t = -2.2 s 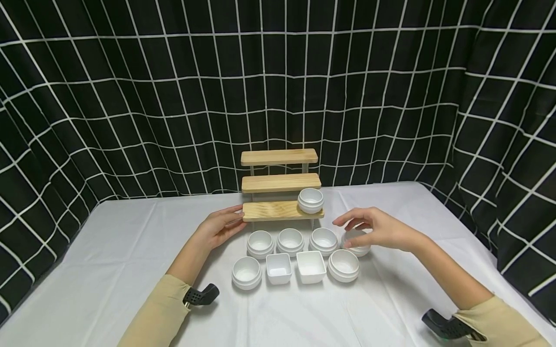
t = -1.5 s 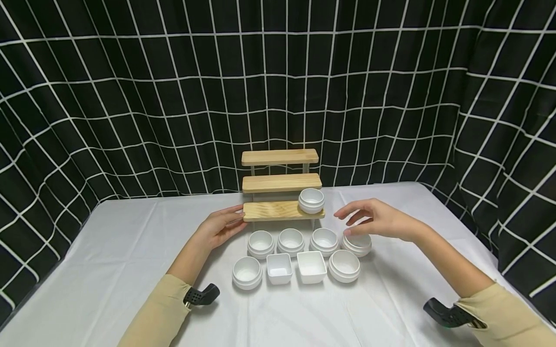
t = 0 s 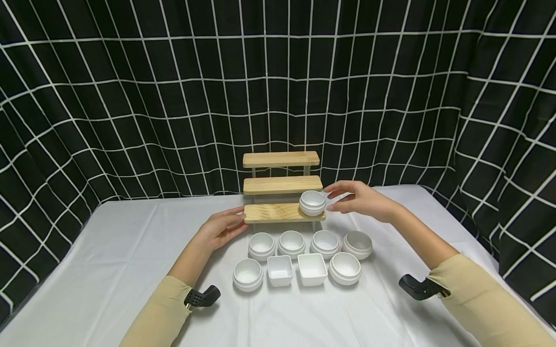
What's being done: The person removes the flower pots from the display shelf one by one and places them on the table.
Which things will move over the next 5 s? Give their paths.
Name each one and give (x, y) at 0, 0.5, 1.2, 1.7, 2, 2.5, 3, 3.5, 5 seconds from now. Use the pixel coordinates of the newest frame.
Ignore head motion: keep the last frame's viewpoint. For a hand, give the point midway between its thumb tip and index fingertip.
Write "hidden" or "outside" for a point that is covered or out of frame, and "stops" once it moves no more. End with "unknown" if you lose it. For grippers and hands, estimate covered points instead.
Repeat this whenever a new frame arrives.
round white ceramic flower pot: (313, 202) (313, 202) (312, 203) (312, 203) (312, 203) (313, 204) (316, 204) (323, 205) (347, 210)
right hand: (334, 198) (329, 195) (323, 196) (321, 198) (320, 198) (321, 199) (323, 198) (329, 201) (351, 205)

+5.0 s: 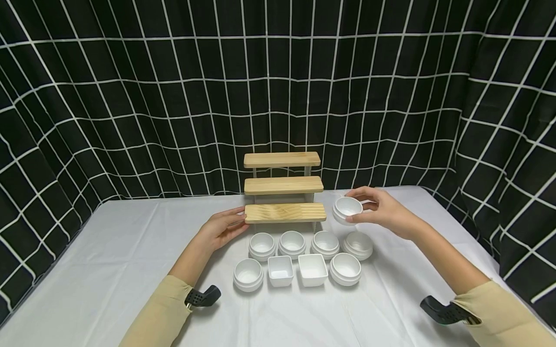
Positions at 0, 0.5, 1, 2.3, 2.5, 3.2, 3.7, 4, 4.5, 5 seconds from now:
round white ceramic flower pot: (347, 210) (357, 218) (365, 228) (379, 248) (381, 250) (383, 265) (382, 268) stops
right hand: (352, 205) (360, 212) (368, 220) (380, 239) (382, 241) (385, 254) stops

